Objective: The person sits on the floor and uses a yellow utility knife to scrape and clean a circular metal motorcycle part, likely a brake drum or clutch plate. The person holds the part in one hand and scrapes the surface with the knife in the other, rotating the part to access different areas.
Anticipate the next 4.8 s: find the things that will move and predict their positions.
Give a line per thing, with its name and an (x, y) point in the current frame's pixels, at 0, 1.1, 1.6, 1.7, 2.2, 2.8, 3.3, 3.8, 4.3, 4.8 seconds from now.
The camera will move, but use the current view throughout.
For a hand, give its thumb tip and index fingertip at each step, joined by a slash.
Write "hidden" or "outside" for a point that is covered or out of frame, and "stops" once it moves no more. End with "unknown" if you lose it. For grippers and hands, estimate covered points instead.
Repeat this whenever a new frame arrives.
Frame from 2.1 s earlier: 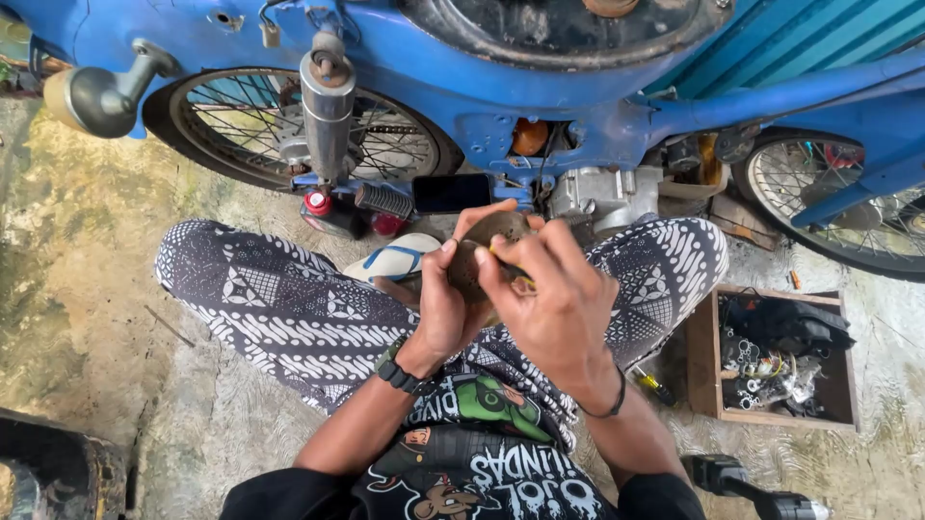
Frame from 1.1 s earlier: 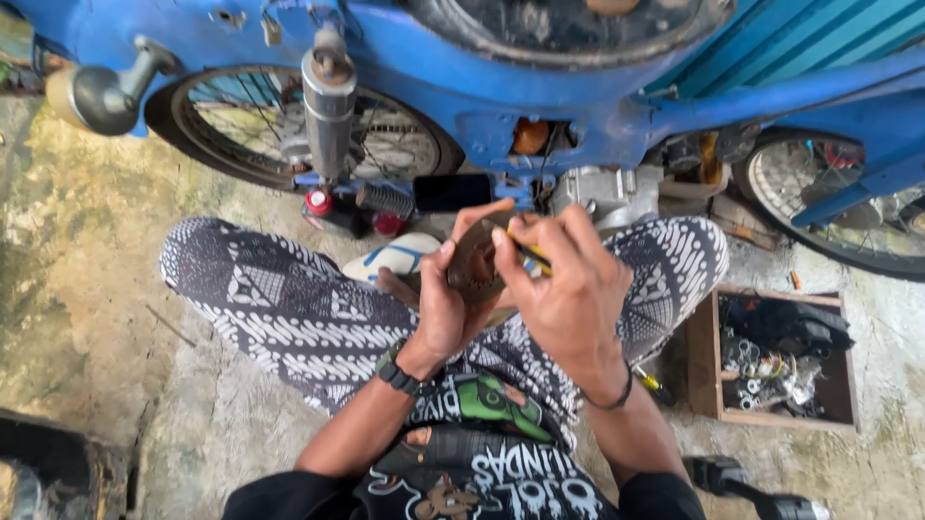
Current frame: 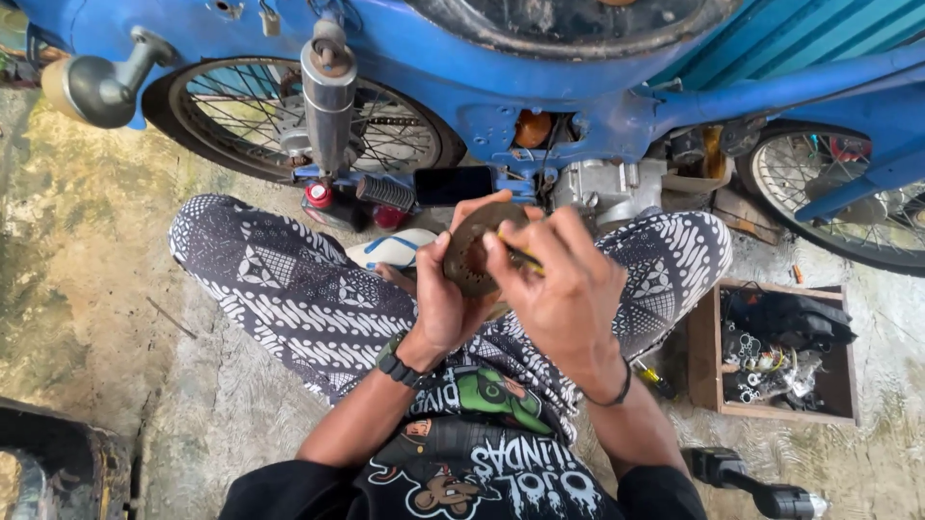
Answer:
yellow utility knife: (517, 254) (528, 259) (538, 248) (517, 262) (522, 254) (513, 260) (528, 253) (533, 248) stops

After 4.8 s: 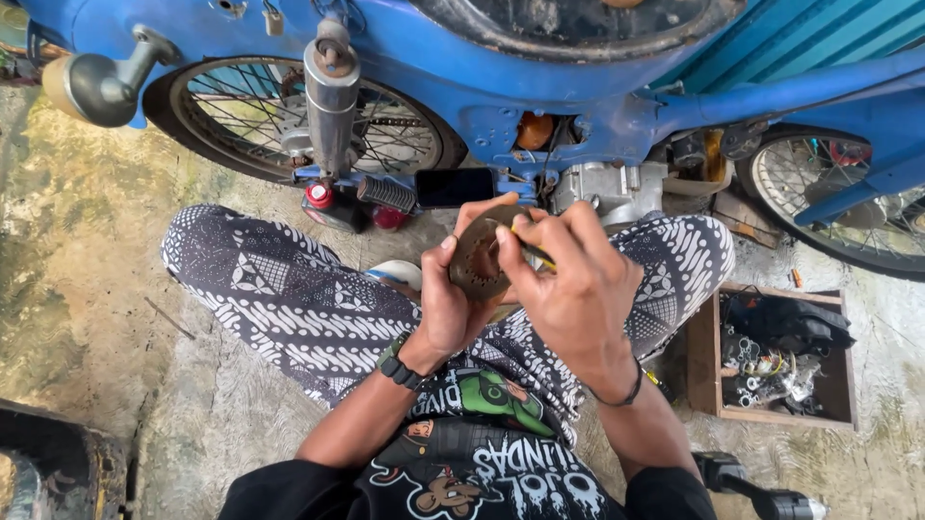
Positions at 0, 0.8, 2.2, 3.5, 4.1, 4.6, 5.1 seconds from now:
yellow utility knife: (535, 250) (518, 263) (520, 263) (513, 264) (513, 266) (505, 261) (518, 263)
left hand: (450, 239)/(506, 200) (447, 240)/(506, 197) (446, 243)/(504, 200) (446, 239)/(504, 203) (445, 235)/(507, 203) (434, 232)/(519, 208) (428, 229)/(527, 210)
right hand: (504, 231)/(520, 233) (489, 246)/(508, 249) (490, 246)/(505, 247) (482, 249)/(499, 249) (482, 254)/(499, 253) (478, 260)/(501, 258) (496, 250)/(513, 253)

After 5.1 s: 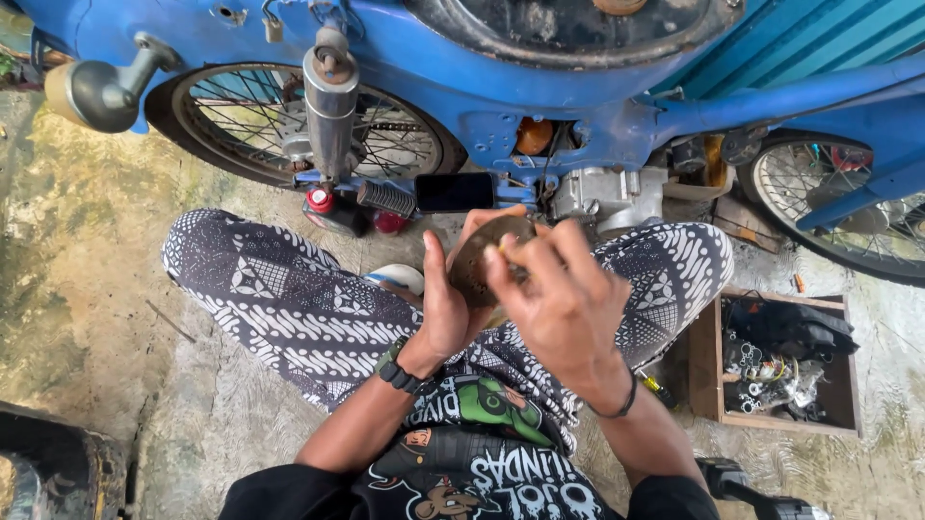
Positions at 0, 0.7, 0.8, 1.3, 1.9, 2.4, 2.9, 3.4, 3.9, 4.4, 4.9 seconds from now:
yellow utility knife: (516, 267) (521, 264) (521, 266) (540, 255) (527, 260) (539, 257) (543, 257) (535, 259) (541, 259) (515, 267) (518, 268)
right hand: (493, 255)/(511, 257) (498, 248)/(513, 251) (497, 250)/(513, 252) (512, 236)/(527, 238) (507, 243)/(519, 245) (512, 240)/(528, 244) (510, 239)/(530, 242) (505, 242)/(521, 244) (507, 237)/(526, 244) (488, 254)/(505, 254) (496, 251)/(507, 252)

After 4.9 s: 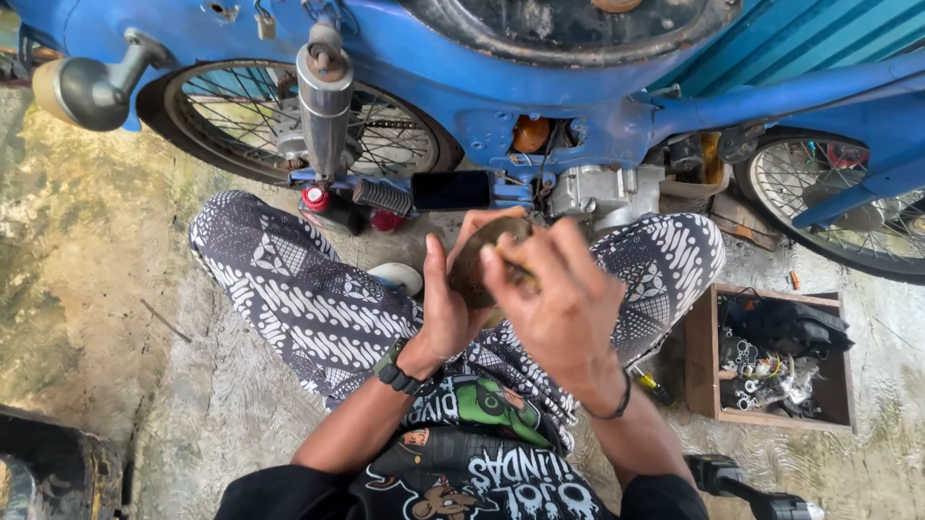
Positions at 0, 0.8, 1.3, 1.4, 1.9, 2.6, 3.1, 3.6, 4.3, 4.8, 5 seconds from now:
round rusty metal clutch plate: (488, 260) (487, 262) (486, 262) (486, 260) (485, 260) (481, 260) (480, 261) (483, 261) (504, 246) (496, 227) (494, 208)
yellow utility knife: (515, 269) (519, 263) (526, 259) (502, 266) (500, 266) (493, 264) (499, 265) (515, 256) (565, 262) (564, 246) (555, 246)
left hand: (430, 238)/(523, 218) (421, 237)/(522, 216) (417, 240)/(518, 218) (419, 235)/(526, 216) (411, 239)/(520, 217) (400, 239)/(513, 217) (405, 237)/(517, 216) (412, 230)/(516, 210) (466, 206)/(509, 191) (443, 180)/(508, 191) (426, 180)/(510, 171)
right hand: (493, 252)/(504, 252) (498, 246)/(513, 249) (494, 244)/(513, 245) (483, 259)/(500, 263) (480, 264)/(500, 265) (476, 264)/(496, 262) (483, 256)/(502, 257) (491, 245)/(509, 246) (536, 250)/(542, 256) (536, 233)/(540, 252) (538, 213)/(538, 236)

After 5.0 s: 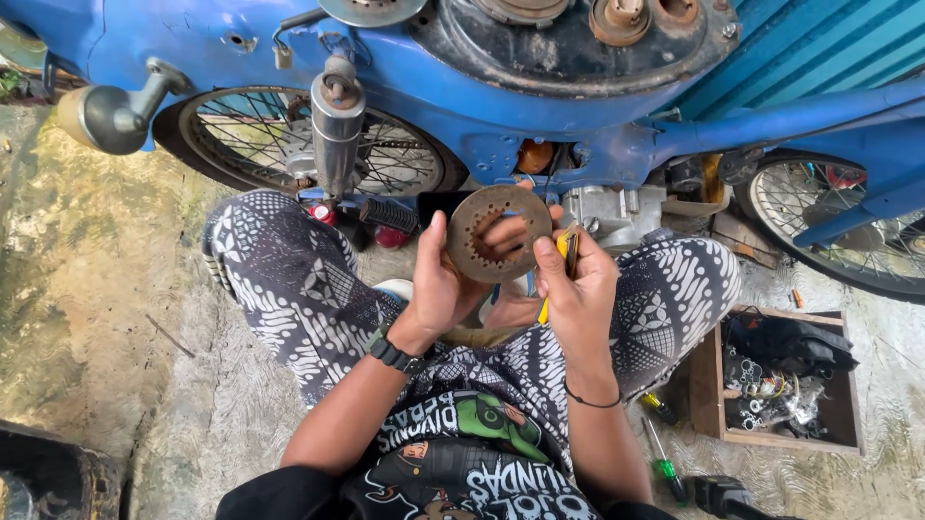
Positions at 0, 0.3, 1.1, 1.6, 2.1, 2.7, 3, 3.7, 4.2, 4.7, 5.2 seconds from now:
round rusty metal clutch plate: (500, 234) (501, 216) (472, 259) (486, 280) (487, 283) (483, 283) (479, 282) (472, 276) (479, 282) stops
yellow utility knife: (559, 270) (575, 252) (548, 302) (538, 308) (529, 314) (530, 304) (514, 310) (503, 310) (523, 308) (523, 310) (503, 316)
left hand: (435, 207)/(515, 199) (449, 185)/(534, 162) (415, 238)/(507, 205) (439, 250)/(523, 222) (448, 252)/(533, 235) (453, 253)/(529, 234) (448, 256)/(520, 234) (436, 251)/(509, 225) (444, 256)/(520, 231) (447, 260)/(518, 236) (439, 258)/(510, 234)
right hand: (543, 238)/(543, 260) (552, 243)/(549, 240) (526, 295)/(548, 265) (531, 303)/(535, 279) (522, 306)/(526, 286) (518, 300)/(528, 281) (503, 305)/(510, 285) (490, 308)/(496, 291) (513, 305)/(519, 288) (515, 307)/(519, 289) (490, 313)/(497, 293)

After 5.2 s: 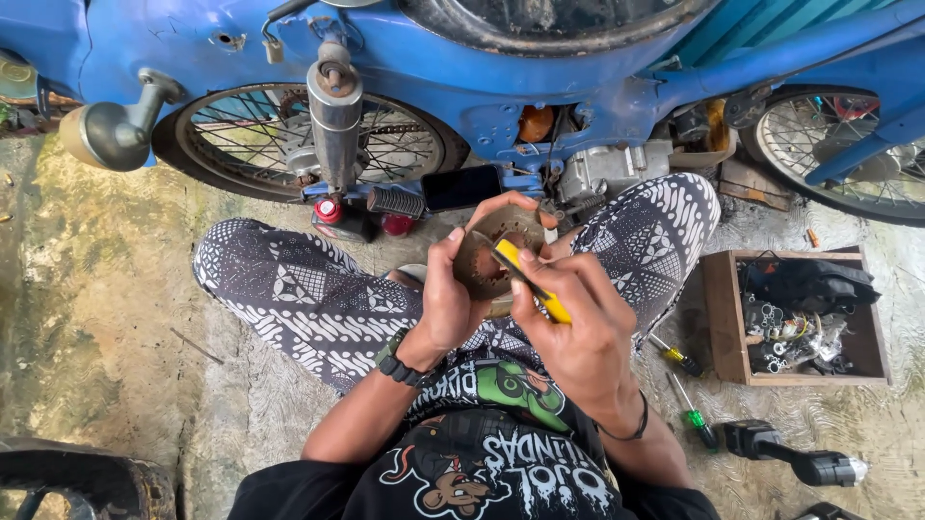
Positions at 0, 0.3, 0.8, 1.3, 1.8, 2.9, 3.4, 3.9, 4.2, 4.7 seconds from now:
round rusty metal clutch plate: (499, 251) (497, 246) (492, 240) (486, 243) (486, 246) (476, 241) stops
yellow utility knife: (530, 280) (521, 278) (503, 283) (493, 278) (493, 278) (485, 278) (481, 280) (488, 272) (491, 265) (488, 274)
left hand: (460, 230)/(527, 198) (459, 226)/(525, 191) (450, 230)/(515, 176) (440, 241)/(502, 185) (442, 229)/(501, 189) (434, 231)/(488, 189) (429, 228)/(483, 187) (428, 228)/(481, 187) stops
right hand: (516, 278)/(521, 258) (506, 281)/(511, 254) (509, 304)/(500, 262) (501, 300)/(488, 270) (494, 296)/(487, 270) (480, 294)/(477, 269) (480, 295)/(475, 273) (489, 286)/(483, 261) (489, 278)/(485, 257) (488, 287)/(482, 262)

